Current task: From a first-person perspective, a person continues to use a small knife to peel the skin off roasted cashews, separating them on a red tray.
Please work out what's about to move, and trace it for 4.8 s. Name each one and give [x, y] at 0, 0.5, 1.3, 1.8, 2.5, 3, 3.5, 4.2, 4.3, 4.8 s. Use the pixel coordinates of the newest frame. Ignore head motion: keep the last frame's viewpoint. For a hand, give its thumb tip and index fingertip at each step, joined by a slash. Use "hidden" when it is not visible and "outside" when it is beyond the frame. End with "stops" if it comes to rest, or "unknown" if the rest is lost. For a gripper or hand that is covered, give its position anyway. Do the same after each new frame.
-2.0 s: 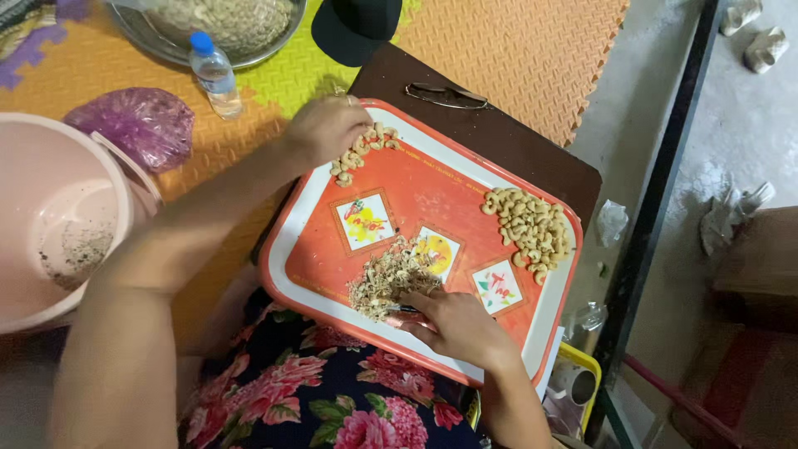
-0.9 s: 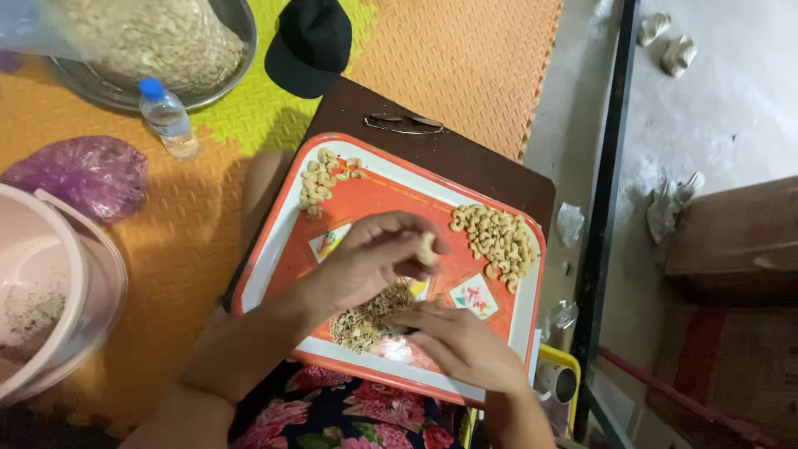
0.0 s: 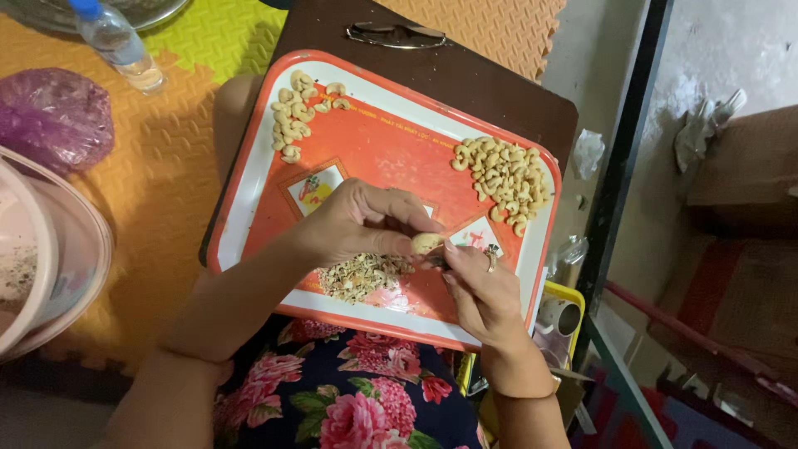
small dark knife: [443, 262] [432, 257] [437, 248] [440, 243] [447, 242] [443, 241] [443, 239] [443, 236] [443, 234] [459, 234]
cashew nut: [426, 242] [429, 241] [435, 225] [434, 223] [434, 225] [432, 223] [432, 220] [432, 219] [432, 219] [428, 202]
left hand: [416, 250]/[433, 227] [417, 248]/[432, 229] [429, 239]/[438, 213] [425, 233]/[436, 211] [423, 230]/[435, 210] [424, 230]/[437, 210] [426, 230]/[435, 210] [423, 233]/[431, 210] [426, 235]/[431, 209] [414, 215]/[426, 189]
right hand: [443, 272]/[438, 246] [444, 267]/[431, 252] [452, 250]/[438, 229] [450, 255]/[443, 226] [457, 254]/[446, 226] [448, 253]/[452, 222] [451, 243]/[437, 222] [450, 245]/[449, 213] [449, 243]/[446, 214] [467, 247]/[461, 214]

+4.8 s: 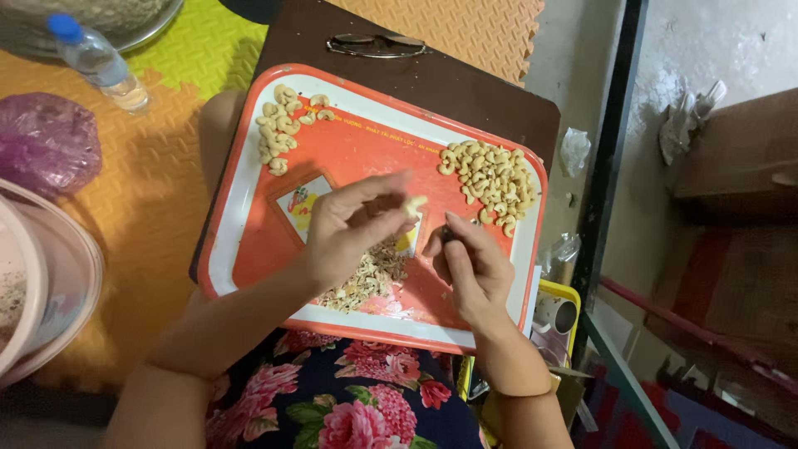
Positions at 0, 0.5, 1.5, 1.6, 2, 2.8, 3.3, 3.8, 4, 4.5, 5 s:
small dark knife: [446, 236] [433, 241] [427, 227] [424, 229] [425, 225] [444, 238] [430, 250] [430, 245] [434, 246] [426, 237] [435, 241]
cashew nut: [414, 206] [421, 219] [416, 219] [417, 221] [417, 216] [415, 222] [415, 236] [416, 229] stops
left hand: [401, 219]/[412, 193] [407, 222]/[425, 202] [410, 230]/[416, 204] [413, 231]/[414, 205] [417, 229]/[413, 203] [413, 242]/[429, 205] [409, 249]/[423, 215] [412, 244]/[422, 212] [411, 239]/[420, 210] [409, 243]/[414, 211] [411, 247]/[415, 213]
right hand: [455, 248]/[447, 216] [441, 253]/[441, 214] [436, 239]/[428, 212] [437, 240]/[426, 215] [438, 235]/[423, 211] [450, 249]/[441, 216] [438, 258]/[430, 224] [440, 254]/[426, 224] [441, 254]/[428, 224] [434, 244]/[425, 223] [443, 248]/[430, 221]

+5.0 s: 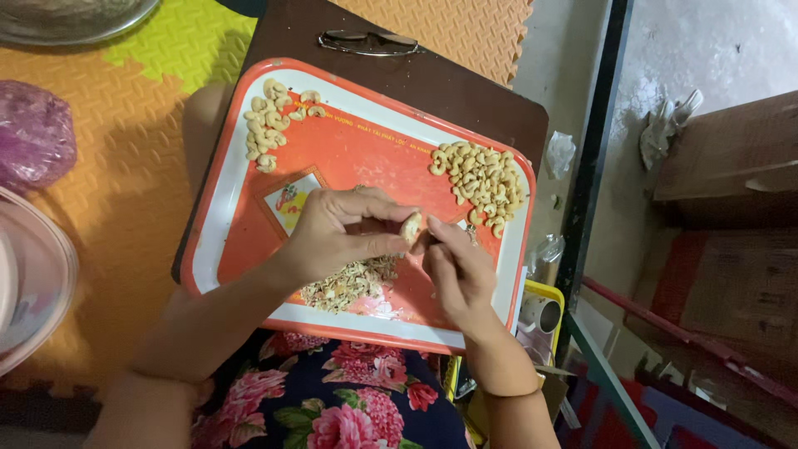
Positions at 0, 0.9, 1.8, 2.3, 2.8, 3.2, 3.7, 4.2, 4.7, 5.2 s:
small dark knife: [430, 241] [424, 242] [422, 246] [419, 251] [420, 243] [416, 229] [447, 222] [425, 235] stops
cashew nut: [410, 228] [409, 232] [410, 217] [410, 230] [409, 227] [407, 219] [405, 202] [406, 213] stops
left hand: [407, 246]/[410, 212] [407, 249]/[416, 213] [400, 225]/[418, 206] [403, 241]/[413, 215] [403, 236]/[411, 212] [407, 231]/[410, 206] [401, 213]/[410, 185] [392, 207]/[411, 199] [395, 209]/[408, 197] [402, 215]/[414, 202]
right hand: [438, 248]/[426, 220] [432, 252]/[425, 219] [429, 257]/[427, 223] [430, 257]/[423, 219] [427, 253]/[425, 219] [430, 240]/[420, 220] [451, 235]/[446, 201] [429, 244]/[423, 209] stops

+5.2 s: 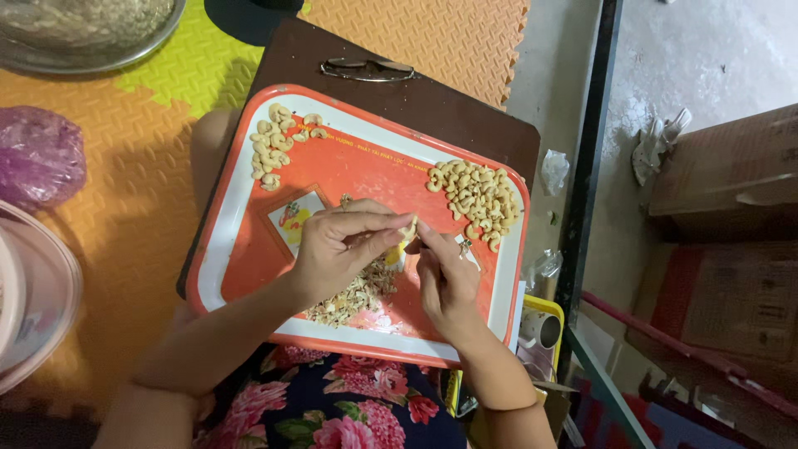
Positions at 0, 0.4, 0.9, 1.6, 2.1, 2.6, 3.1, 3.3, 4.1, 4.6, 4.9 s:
small dark knife: [420, 244] [426, 255] [362, 300] [350, 299] [346, 303] [359, 292] [426, 255] [419, 258] [412, 275] stops
cashew nut: [408, 228] [388, 216] hidden hidden hidden hidden hidden hidden hidden hidden hidden
cashew nut: hidden hidden hidden hidden hidden [346, 138] [391, 208] [405, 233] [404, 253] stops
left hand: [401, 229]/[412, 217] [371, 207]/[392, 201] [420, 189]/[427, 182] [288, 112]/[302, 110] [301, 134]/[305, 137] [325, 140]/[347, 121] [381, 210]/[393, 197] [397, 237]/[409, 214] [396, 268]/[401, 243] [401, 270]/[403, 245] [400, 273]/[393, 251]
right hand: [429, 252]/[421, 224] [433, 256]/[414, 228] [355, 315]/[346, 283] [363, 308]/[335, 284] [353, 314]/[327, 290] [370, 302]/[346, 281] [435, 269]/[427, 229] [430, 276]/[427, 237] [419, 286]/[405, 261] [416, 286]/[405, 267] [415, 289]/[405, 268]

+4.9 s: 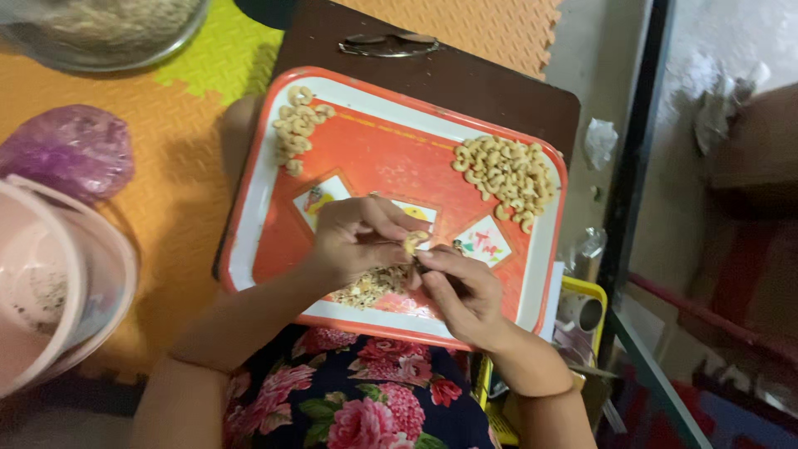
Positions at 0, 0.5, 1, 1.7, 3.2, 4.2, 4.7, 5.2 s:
small dark knife: [420, 266] [430, 263] [427, 262] [429, 251] [432, 215] [431, 239] [430, 224] [439, 232]
cashew nut: [415, 241] [418, 244] [419, 242] [420, 232] [412, 193] [419, 215] [418, 211] [422, 204]
left hand: [410, 261]/[403, 239] [411, 255]/[407, 239] [410, 251]/[411, 228] [415, 246]/[414, 228] [413, 202]/[415, 183] [414, 224]/[421, 201] [417, 220]/[415, 195] [419, 219]/[422, 195]
right hand: [426, 278]/[415, 256] [443, 276]/[432, 250] [432, 270]/[432, 229] [436, 260]/[432, 218] [439, 225]/[425, 194] [436, 250]/[436, 204] [440, 233]/[430, 203] [447, 244]/[442, 202]

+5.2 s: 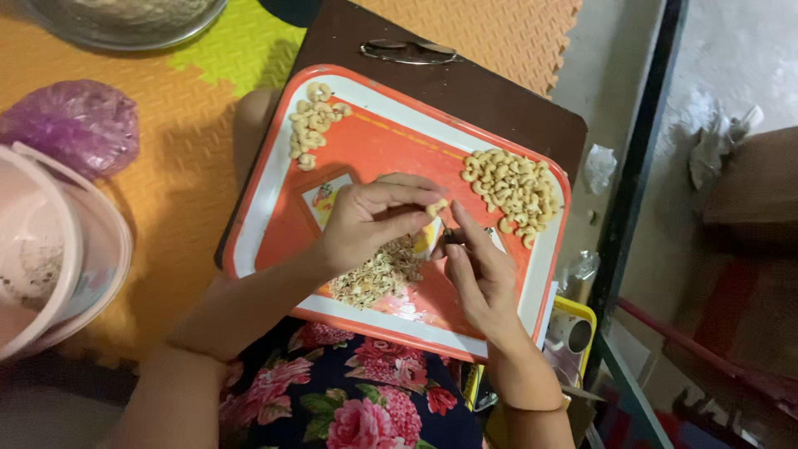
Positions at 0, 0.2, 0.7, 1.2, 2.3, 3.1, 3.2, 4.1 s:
small dark knife: [450, 236] [447, 240] [442, 240] [442, 238] [444, 249] [440, 238] [441, 237] [470, 246]
cashew nut: [436, 207] [436, 215] [433, 221] [435, 225] [438, 227] [430, 228] [432, 229] [436, 218]
left hand: [432, 221]/[437, 198] [431, 228]/[440, 204] [425, 229]/[434, 203] [425, 230]/[431, 201] [420, 234]/[434, 211] [421, 237]/[425, 215] [421, 235]/[427, 217] [426, 227]/[433, 198]
right hand: [457, 248]/[456, 206] [452, 251]/[454, 206] [447, 251]/[442, 219] [446, 241]/[440, 213] [453, 261]/[454, 219] [445, 246]/[443, 218] [448, 244]/[443, 217] [473, 247]/[470, 210]

